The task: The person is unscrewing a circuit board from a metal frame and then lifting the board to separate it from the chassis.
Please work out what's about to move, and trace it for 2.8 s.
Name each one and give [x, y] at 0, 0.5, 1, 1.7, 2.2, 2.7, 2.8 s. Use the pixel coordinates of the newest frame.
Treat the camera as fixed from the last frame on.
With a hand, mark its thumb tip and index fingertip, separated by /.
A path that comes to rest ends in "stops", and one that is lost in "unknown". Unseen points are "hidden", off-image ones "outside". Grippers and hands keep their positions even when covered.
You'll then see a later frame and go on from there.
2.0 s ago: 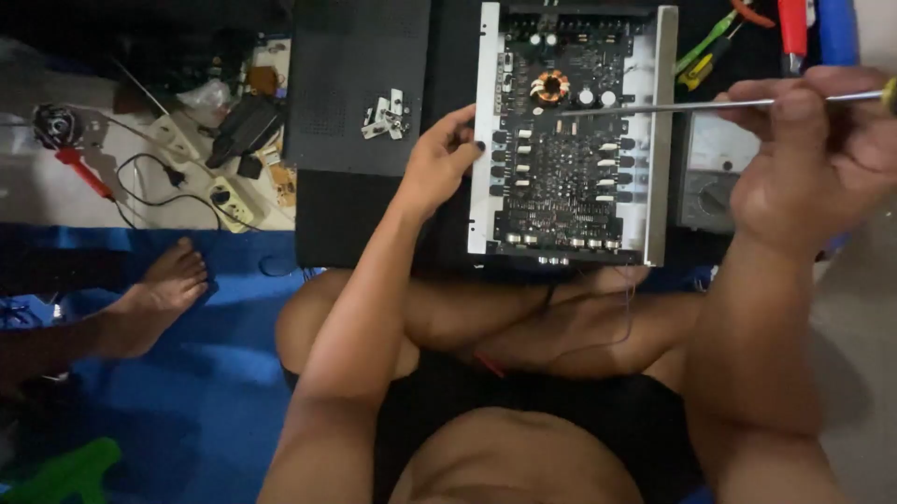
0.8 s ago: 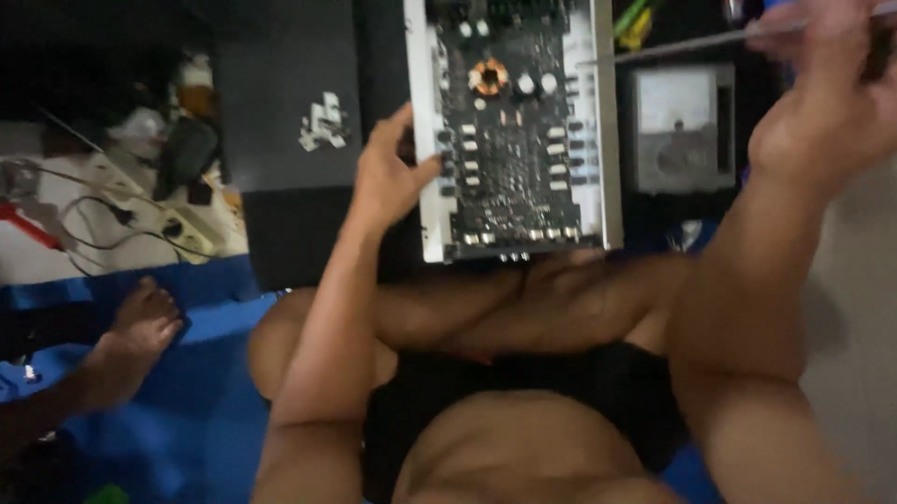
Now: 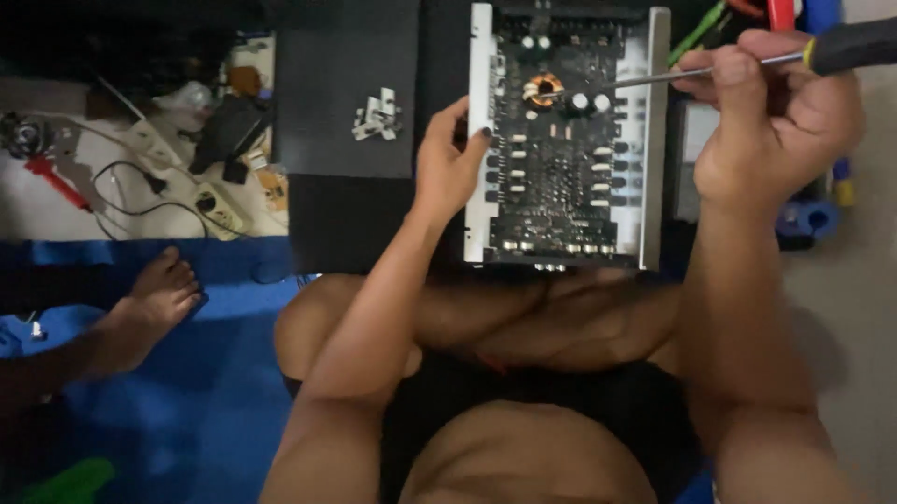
long screwdriver with yellow and black handle: [778, 60] outside outside outside outside [553, 29] [553, 28]
right hand: [736, 55]/[759, 46] [603, 2]/outside outside outside outside [645, 4]/[641, 8] [646, 17]/[643, 21]

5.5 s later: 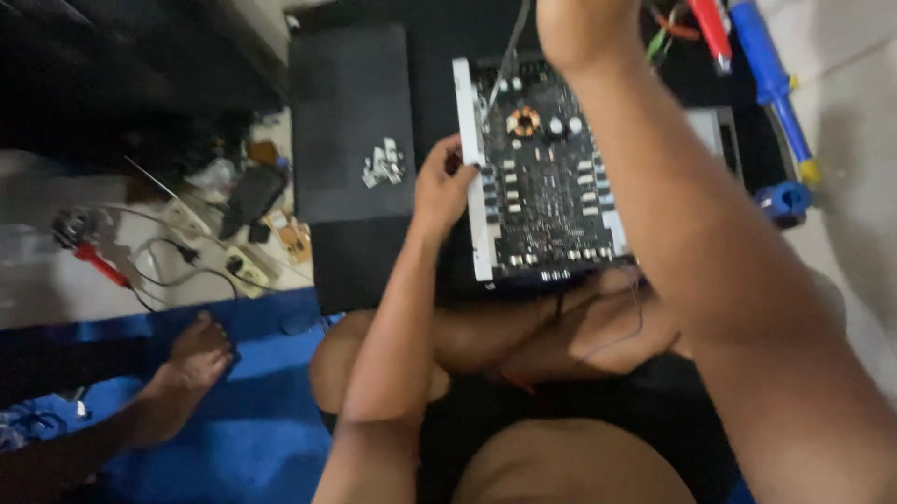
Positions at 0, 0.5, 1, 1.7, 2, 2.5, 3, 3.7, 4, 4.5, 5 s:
long screwdriver with yellow and black handle: [521, 17] [535, 11] outside [523, 23] [521, 26] [525, 21] [743, 80] [831, 111] [851, 108] [776, 104] [749, 103]
small metal transistor clamp: [485, 123] [485, 123] [485, 123] [485, 123] [485, 123] [485, 123] [485, 123] [426, 149] [403, 159] [367, 174] hidden
left hand: [477, 170]/[471, 141] [480, 175]/[476, 147] [474, 175]/[471, 146] [474, 180]/[469, 149] [474, 181]/[470, 150] [475, 180]/[471, 150] [473, 166]/[461, 139] [463, 131]/[456, 129] [471, 132]/[458, 131] [371, 180]/[372, 174] [475, 184]/[437, 146]
right hand: outside/[529, 20] outside [501, 48]/[504, 27] [498, 54]/[505, 36] [496, 51]/[504, 33] [504, 59]/[508, 12] [697, 84]/[717, 69] [799, 103]/[831, 93] [818, 101]/[852, 89] [800, 101]/[822, 87] [709, 104]/[733, 94]

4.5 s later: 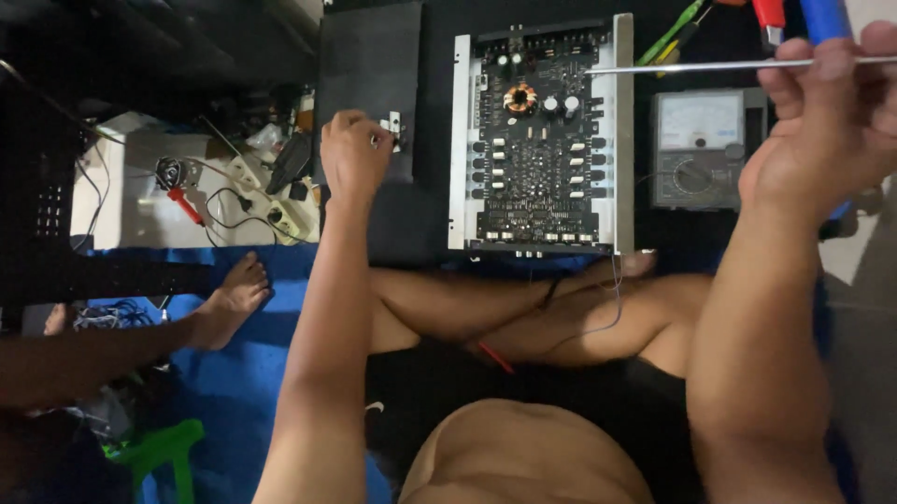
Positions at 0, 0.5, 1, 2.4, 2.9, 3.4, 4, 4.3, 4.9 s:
long screwdriver with yellow and black handle: [806, 63] [756, 61] outside outside hidden hidden outside outside outside
left hand: [383, 144]/[385, 138] [476, 152]/[446, 112] [478, 172]/[464, 122] [479, 170]/[469, 123] [488, 168]/[473, 125] [487, 172]/[471, 127] [487, 173]/[480, 125] stops
right hand: [837, 58]/[868, 40] [709, 63]/[737, 50] [532, 4]/outside outside unknown

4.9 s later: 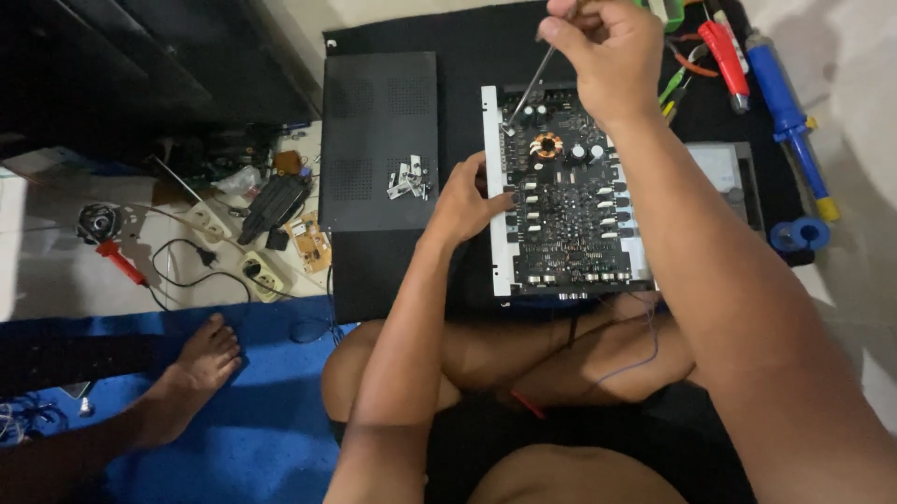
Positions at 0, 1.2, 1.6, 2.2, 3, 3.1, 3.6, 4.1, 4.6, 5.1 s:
long screwdriver with yellow and black handle: [563, 25] [733, 146] [700, 150] [727, 151] [779, 151] [773, 163] [785, 190] [785, 168] [760, 172] [743, 159]
small metal transistor clamp: [509, 130] [490, 182] [391, 177] hidden hidden hidden hidden hidden hidden hidden
left hand: [506, 204]/[492, 160] [482, 193]/[484, 180] [385, 184]/[383, 168] [474, 208]/[454, 172] [489, 204]/[474, 168] [487, 217]/[474, 176] [525, 266]/[498, 189] [529, 246]/[516, 202] [535, 236]/[519, 197] [557, 218]/[539, 173]
right hand: [550, 26]/[552, 10] [715, 146]/[743, 128] [777, 167]/[748, 143] unknown

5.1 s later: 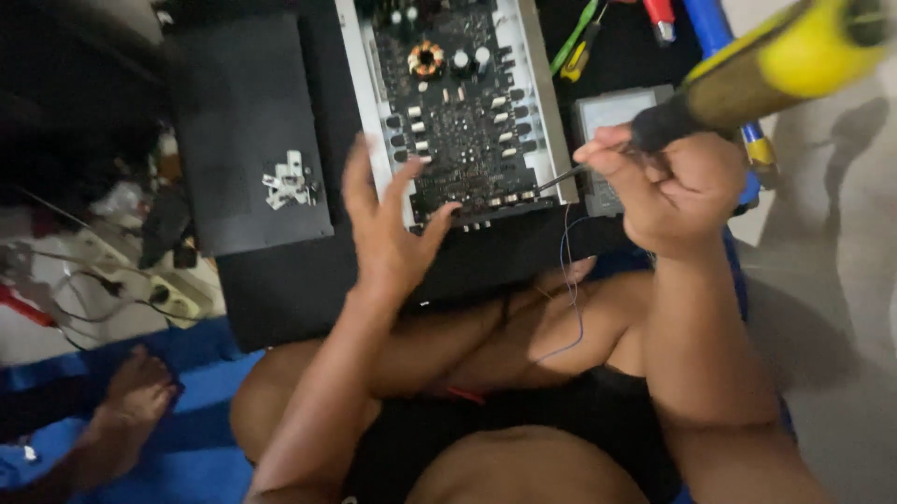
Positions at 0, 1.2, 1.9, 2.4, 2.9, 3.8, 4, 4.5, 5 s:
long screwdriver with yellow and black handle: [652, 130] [614, 160] [593, 132] [641, 131] [655, 170] [602, 205] [538, 215] [522, 214] [411, 194]
left hand: [460, 210]/[423, 164] [562, 204]/[569, 199] [497, 224]/[492, 204] [449, 239]/[447, 228] [457, 240]/[445, 203] [303, 212]/[295, 193] [361, 233]/[365, 221] [373, 241]/[380, 232] [395, 261]/[400, 237]
right hand: [592, 152]/[610, 141] [666, 150]/[588, 125] [552, 176]/[566, 160] [566, 185]/[581, 154] [664, 173]/[678, 154] [537, 211]/[550, 195] [471, 228]/[478, 212] [456, 229]/[463, 216] [379, 243]/[366, 221]

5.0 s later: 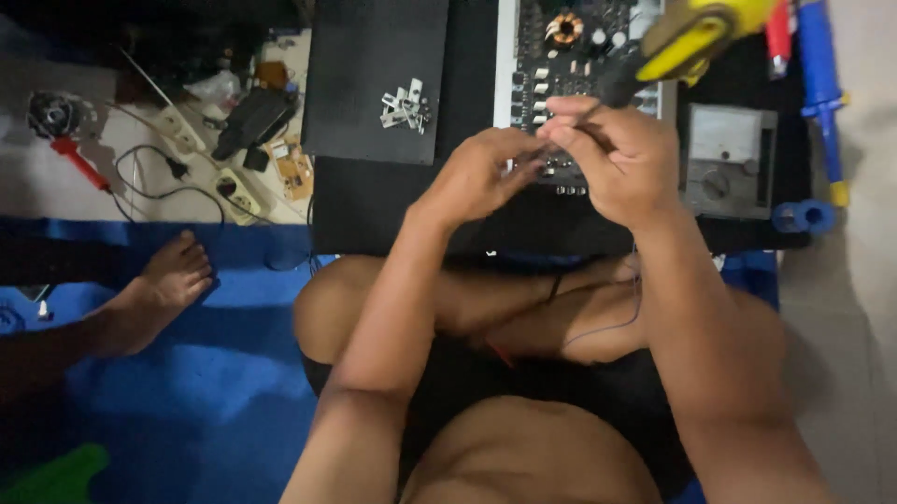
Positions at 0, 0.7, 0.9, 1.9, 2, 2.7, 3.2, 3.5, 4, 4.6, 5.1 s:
long screwdriver with yellow and black handle: [614, 87] [583, 88] [570, 92] [637, 71] [645, 94] [854, 95] [863, 159] [884, 170] [864, 154] [833, 168] [838, 167]
left hand: [528, 172]/[541, 149] [532, 172]/[543, 142] [527, 170]/[552, 134] [493, 162]/[506, 140] [492, 158]/[506, 140] [471, 125]/[478, 109] [389, 108]/[391, 86] [447, 102]/[452, 83] [498, 121]/[503, 102] [496, 126]/[502, 102] [500, 129]/[502, 96]
right hand: [554, 133]/[554, 106] [655, 6]/[609, 11] outside [575, 127]/[584, 89] [573, 128]/[585, 102] [811, 93]/[855, 57] outside/[865, 174] [891, 171]/[895, 162] [778, 153]/[806, 130] [751, 164]/[785, 145] [753, 157]/[789, 145]

